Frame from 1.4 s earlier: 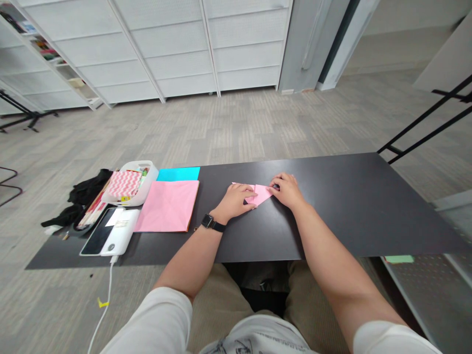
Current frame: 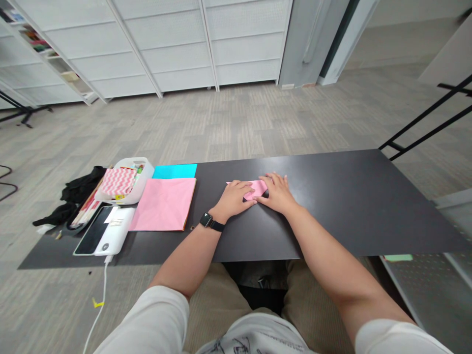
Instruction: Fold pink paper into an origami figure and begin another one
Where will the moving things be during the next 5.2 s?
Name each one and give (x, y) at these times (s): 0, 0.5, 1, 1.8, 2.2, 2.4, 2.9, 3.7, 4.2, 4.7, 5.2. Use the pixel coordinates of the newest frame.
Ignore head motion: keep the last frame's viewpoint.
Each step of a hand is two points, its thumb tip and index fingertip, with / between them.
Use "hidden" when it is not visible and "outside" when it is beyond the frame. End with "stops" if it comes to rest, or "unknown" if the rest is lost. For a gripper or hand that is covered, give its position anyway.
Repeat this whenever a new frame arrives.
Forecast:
folded pink origami paper: (253, 189) (254, 189) (254, 188) (254, 189) (256, 189) (258, 184) (257, 172) (256, 175) (256, 178) (258, 176) (252, 174)
left hand: (255, 202)/(255, 192) (255, 202)/(256, 193) (256, 202)/(256, 193) (253, 205)/(259, 195) (250, 201)/(260, 198) (250, 194)/(255, 178) (248, 184)/(246, 180) (244, 178)/(245, 177) (241, 176)/(242, 177) (241, 176)/(238, 178) (233, 172)/(229, 172)
right hand: (256, 198)/(259, 179) (269, 182)/(280, 169) (271, 180)/(281, 166) (266, 184)/(266, 178) (268, 185)/(267, 184) (270, 182)/(270, 182) (271, 176)/(271, 178) (268, 179)/(264, 180) (264, 185)/(260, 184) (261, 188)/(257, 187) (286, 174)/(279, 164)

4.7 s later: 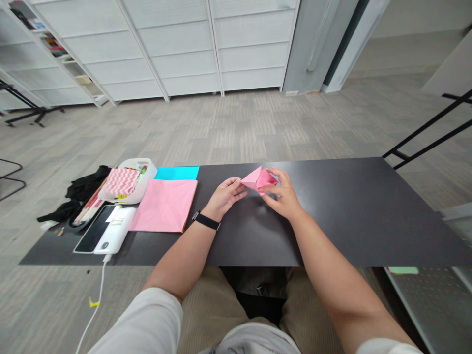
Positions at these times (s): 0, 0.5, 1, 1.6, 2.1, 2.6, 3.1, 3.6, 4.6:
folded pink origami paper: (259, 180) (253, 178) (252, 213) (257, 209) (256, 209) (256, 207) stops
left hand: (242, 180)/(239, 181) (234, 175)/(230, 175) (250, 189)/(249, 184) (250, 193)/(254, 190) (253, 200)/(256, 192) (254, 198)/(258, 193) (252, 198)/(257, 196) (241, 202)/(245, 201) (255, 207)/(258, 191)
right hand: (262, 192)/(258, 191) (286, 179)/(280, 169) (275, 179)/(262, 179) (269, 184)/(263, 187) (257, 198)/(255, 192) stops

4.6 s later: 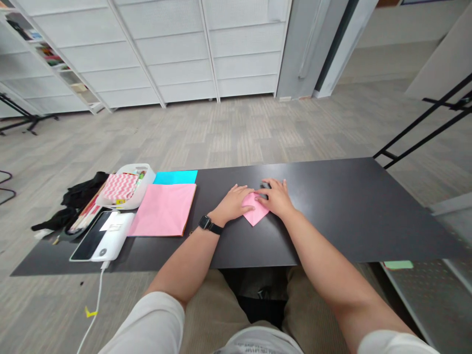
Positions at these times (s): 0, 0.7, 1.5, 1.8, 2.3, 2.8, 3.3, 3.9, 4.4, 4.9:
left hand: (253, 208)/(256, 192) (255, 208)/(258, 195) (256, 212)/(258, 197) (253, 209)/(255, 196) (254, 205)/(258, 201) (254, 204)/(260, 203) (254, 214)/(258, 208) (258, 209)/(256, 207) (258, 209)/(255, 199) (257, 206)/(257, 200)
right hand: (257, 198)/(254, 193) (269, 202)/(261, 200) (277, 200)/(269, 196) (274, 201)/(262, 199) (268, 199)/(256, 192) (268, 198)/(260, 200) (268, 198)/(264, 201) (263, 196)/(262, 198) (262, 194)/(260, 194) (263, 192)/(263, 189)

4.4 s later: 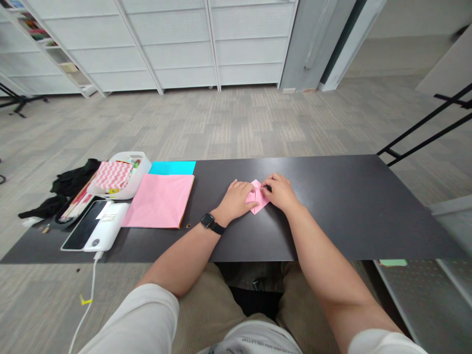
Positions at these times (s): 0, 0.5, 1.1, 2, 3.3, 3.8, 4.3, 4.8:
left hand: (258, 204)/(255, 193) (257, 200)/(257, 195) (254, 197)/(258, 195) (253, 199)/(257, 193) (240, 190)/(244, 188) stops
right hand: (263, 188)/(261, 188) (263, 186)/(264, 183) (262, 185)/(261, 184) (255, 208)/(259, 186) (264, 190)/(262, 185) (259, 196)/(257, 191) (256, 200)/(253, 201) (256, 198)/(250, 198)

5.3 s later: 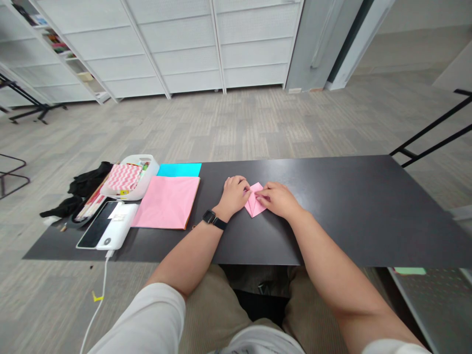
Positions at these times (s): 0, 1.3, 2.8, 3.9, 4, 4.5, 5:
left hand: (249, 191)/(249, 191) (257, 215)/(254, 189) (250, 195)/(254, 189) (252, 200)/(254, 202) stops
right hand: (259, 198)/(255, 196) (261, 198)/(259, 192) (263, 196)/(262, 192) (264, 199)/(260, 200) (262, 199)/(261, 200) (261, 199)/(258, 199) (272, 195)/(269, 197)

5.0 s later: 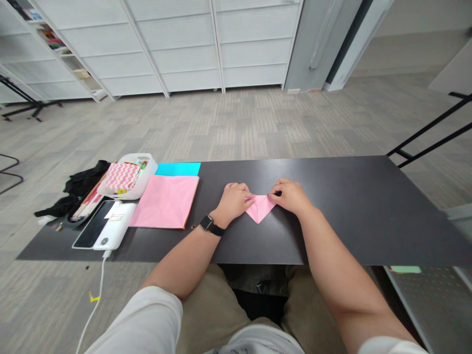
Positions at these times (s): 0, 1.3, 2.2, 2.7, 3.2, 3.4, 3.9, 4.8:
folded pink origami paper: (259, 206) (256, 206) (256, 206) (256, 204) (256, 201) (256, 201) (253, 198) (251, 197)
left hand: (254, 200)/(254, 199) (252, 200)/(249, 198) (256, 197)/(249, 198) (248, 196)/(250, 194) (245, 203)/(247, 203) (245, 200)/(248, 203) (245, 185)/(247, 188) (242, 186)/(244, 186)
right hand: (271, 194)/(269, 197) (262, 195)/(257, 192) (264, 199)/(266, 200) (267, 197)/(260, 192) (268, 195)/(261, 191) (268, 195)/(262, 190) (260, 194)/(256, 191) (265, 190)/(257, 185)

